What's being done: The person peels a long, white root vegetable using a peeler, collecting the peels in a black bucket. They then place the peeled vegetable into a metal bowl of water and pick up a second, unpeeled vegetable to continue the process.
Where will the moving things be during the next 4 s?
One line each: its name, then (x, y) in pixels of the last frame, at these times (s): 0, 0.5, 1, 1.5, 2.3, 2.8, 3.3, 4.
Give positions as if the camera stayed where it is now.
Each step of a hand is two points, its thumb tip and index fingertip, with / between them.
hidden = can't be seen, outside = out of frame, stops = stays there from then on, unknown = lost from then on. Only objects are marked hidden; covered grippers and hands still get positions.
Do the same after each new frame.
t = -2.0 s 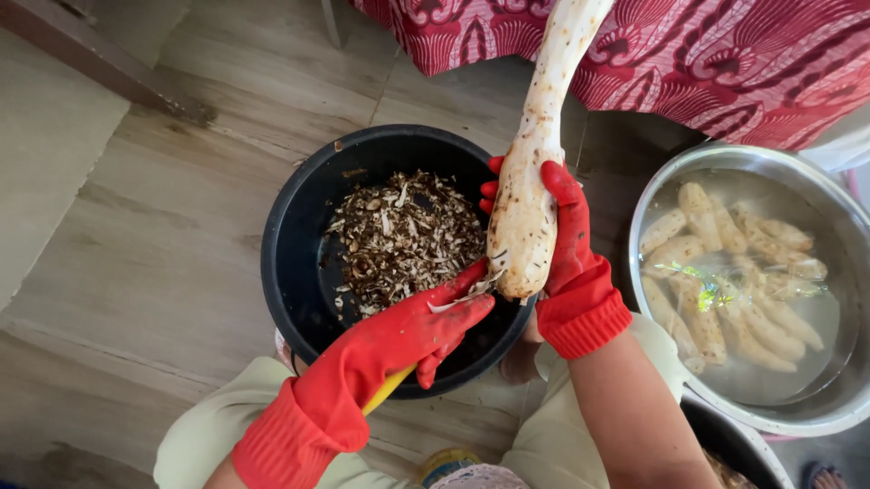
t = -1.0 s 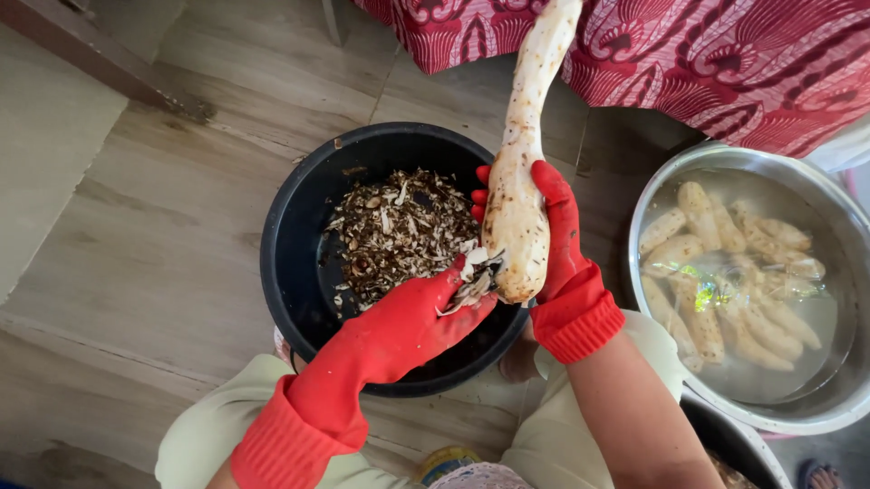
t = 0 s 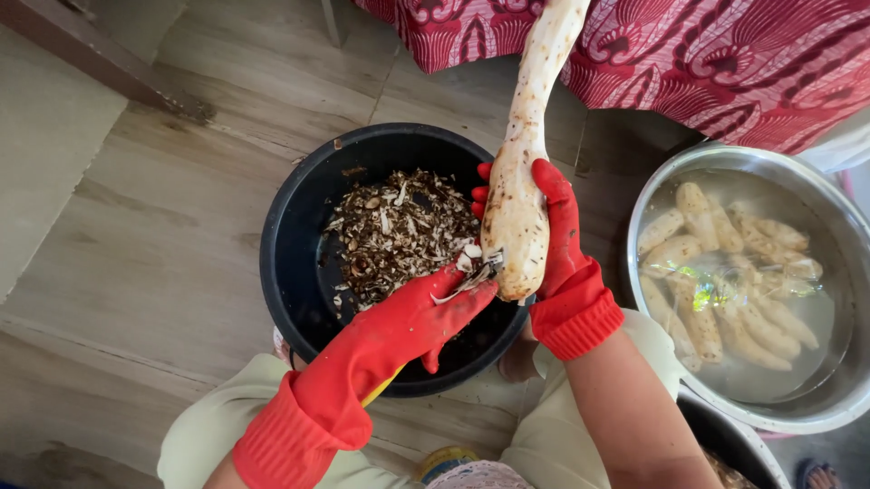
long peeled white root vegetable: (523, 160) (532, 160) (532, 158) (524, 162) (501, 168) stops
yellow-handled peeler: (432, 326) (436, 342) (460, 262) (465, 262) (456, 276) (430, 335) (411, 292) (425, 287)
left hand: (487, 294)/(494, 270) (487, 279)/(494, 291) (459, 276)/(454, 255) (464, 269)/(459, 245) (468, 276)/(464, 280) (477, 277)/(483, 303) (484, 289)/(461, 292) (465, 290)/(463, 269)
right hand: (548, 158)/(483, 161) (554, 153)/(491, 150) (555, 154)/(492, 155) (550, 157)/(485, 160) (527, 167)/(468, 176) (525, 164)/(464, 172) (535, 166)/(469, 170) (534, 175)/(463, 184)

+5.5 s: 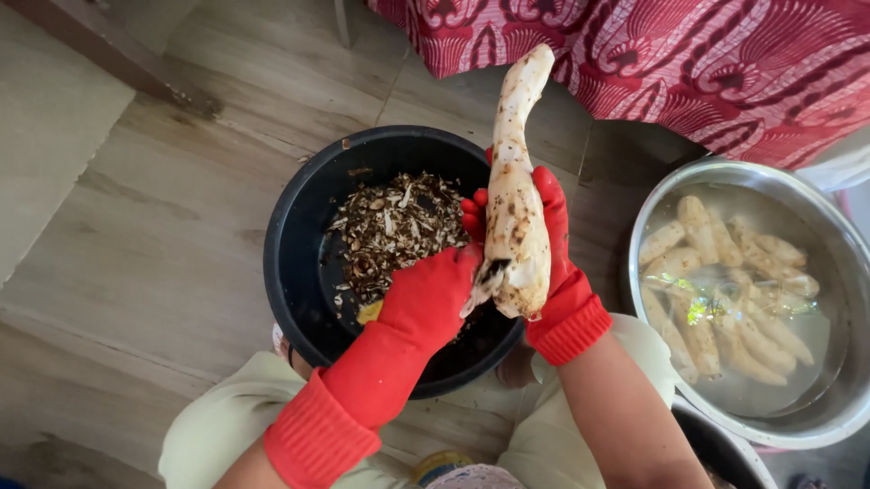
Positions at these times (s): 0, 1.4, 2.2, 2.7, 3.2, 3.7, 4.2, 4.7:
long peeled white root vegetable: (513, 187) (478, 202) (509, 201) (512, 210) (484, 193) (499, 181) (468, 184) (420, 200)
yellow-handled peeler: (428, 289) (415, 303) (401, 300) (399, 269) (409, 220) (405, 301) (412, 310) (389, 320)
left hand: (473, 291)/(470, 250) (461, 235)/(446, 226) (445, 285)/(444, 221) (444, 231)/(426, 212) (436, 208)/(428, 203) (447, 248)/(447, 241) (454, 318)/(444, 278) (445, 290)/(415, 252)
right hand: (549, 169)/(483, 183) (484, 191)/(451, 212) (520, 177)/(487, 191) (516, 177)/(485, 183) (497, 173)/(462, 181) (535, 190)/(489, 161) (488, 171)/(451, 159) (386, 229)/(427, 178)

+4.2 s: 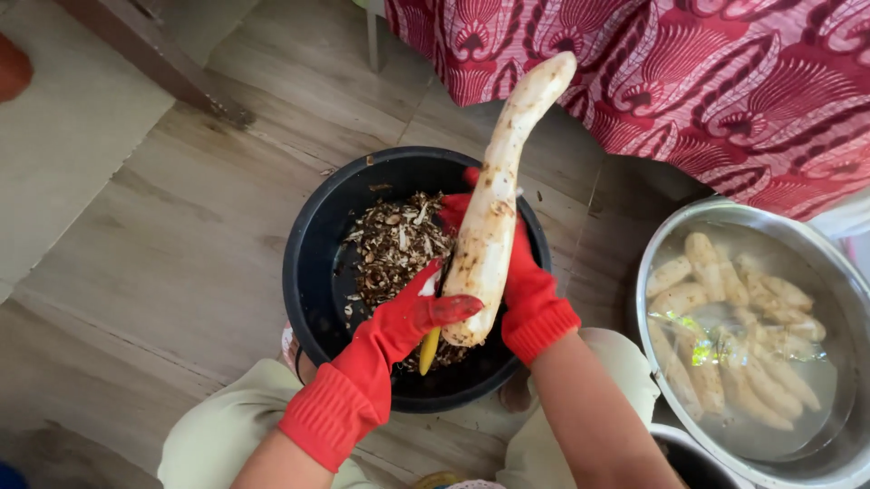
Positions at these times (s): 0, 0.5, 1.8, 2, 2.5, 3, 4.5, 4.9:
long peeled white root vegetable: (495, 201) (447, 214) (490, 218) (504, 212) (604, 262) (672, 380) (715, 409) (715, 409)
yellow-handled peeler: (435, 315) (412, 323) (439, 289) (441, 295) (450, 284) (386, 315) (378, 355) (387, 363)
left hand: (476, 324)/(466, 288) (468, 297)/(440, 262) (471, 240)/(457, 244) (489, 237)/(471, 233) (464, 218)/(477, 213) (390, 260)/(400, 263) (379, 329)/(381, 332) (398, 331)/(387, 327)
right hand: (513, 191)/(479, 178) (414, 238)/(454, 194) (507, 212)/(467, 224) (518, 209)/(487, 214) (622, 253)/(596, 255) (695, 358)/(671, 356) outside outside

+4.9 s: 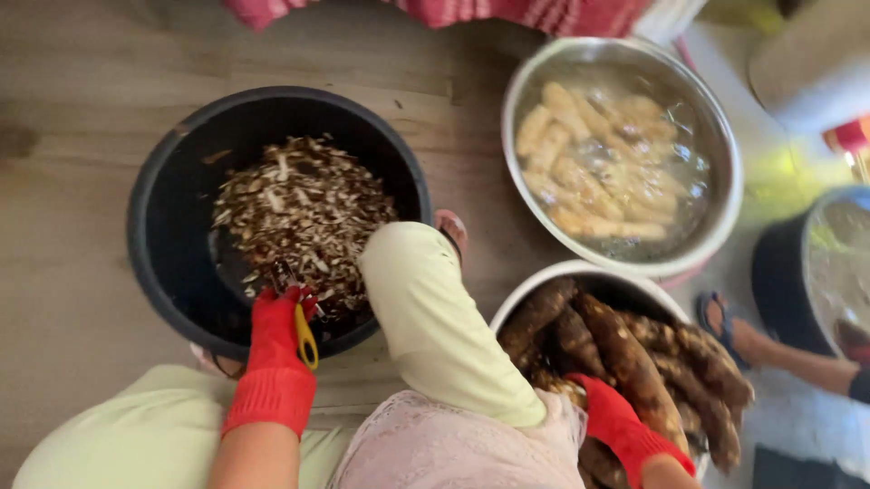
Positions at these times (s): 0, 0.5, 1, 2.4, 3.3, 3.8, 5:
yellow-handled peeler: (299, 319) (299, 309) (279, 247) (317, 285) (328, 266) (310, 240) (323, 253)
brown unpeeled root vegetable: (578, 397) (646, 333) (549, 116) (319, 224) (326, 231) (324, 228) (329, 239)
left hand: (296, 286)/(284, 287) (285, 277)/(279, 274) (267, 222)/(241, 197) (315, 261)/(310, 271) (327, 265)/(325, 263) (307, 251)/(310, 251) (331, 258)/(323, 258)
right hand: (565, 419)/(564, 379) (662, 312)/(702, 295) (589, 85)/(641, 62) (341, 185)/(360, 202) (365, 199)/(382, 217) (361, 204)/(384, 213) (365, 205)/(379, 225)

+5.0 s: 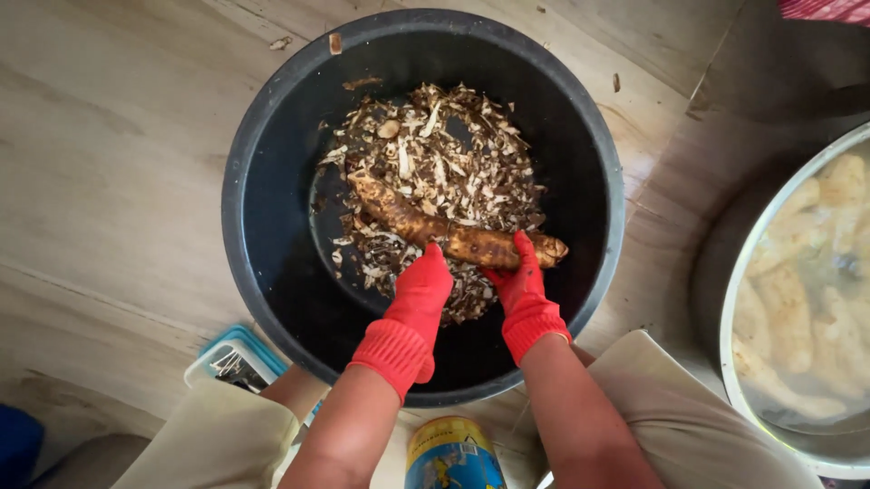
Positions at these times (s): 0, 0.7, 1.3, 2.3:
yellow-handled peeler: (435, 244) (435, 253) (437, 249) (413, 255)
left hand: (442, 260)/(431, 247) (432, 272)/(427, 261) (435, 275)/(428, 268) (417, 262)/(406, 253)

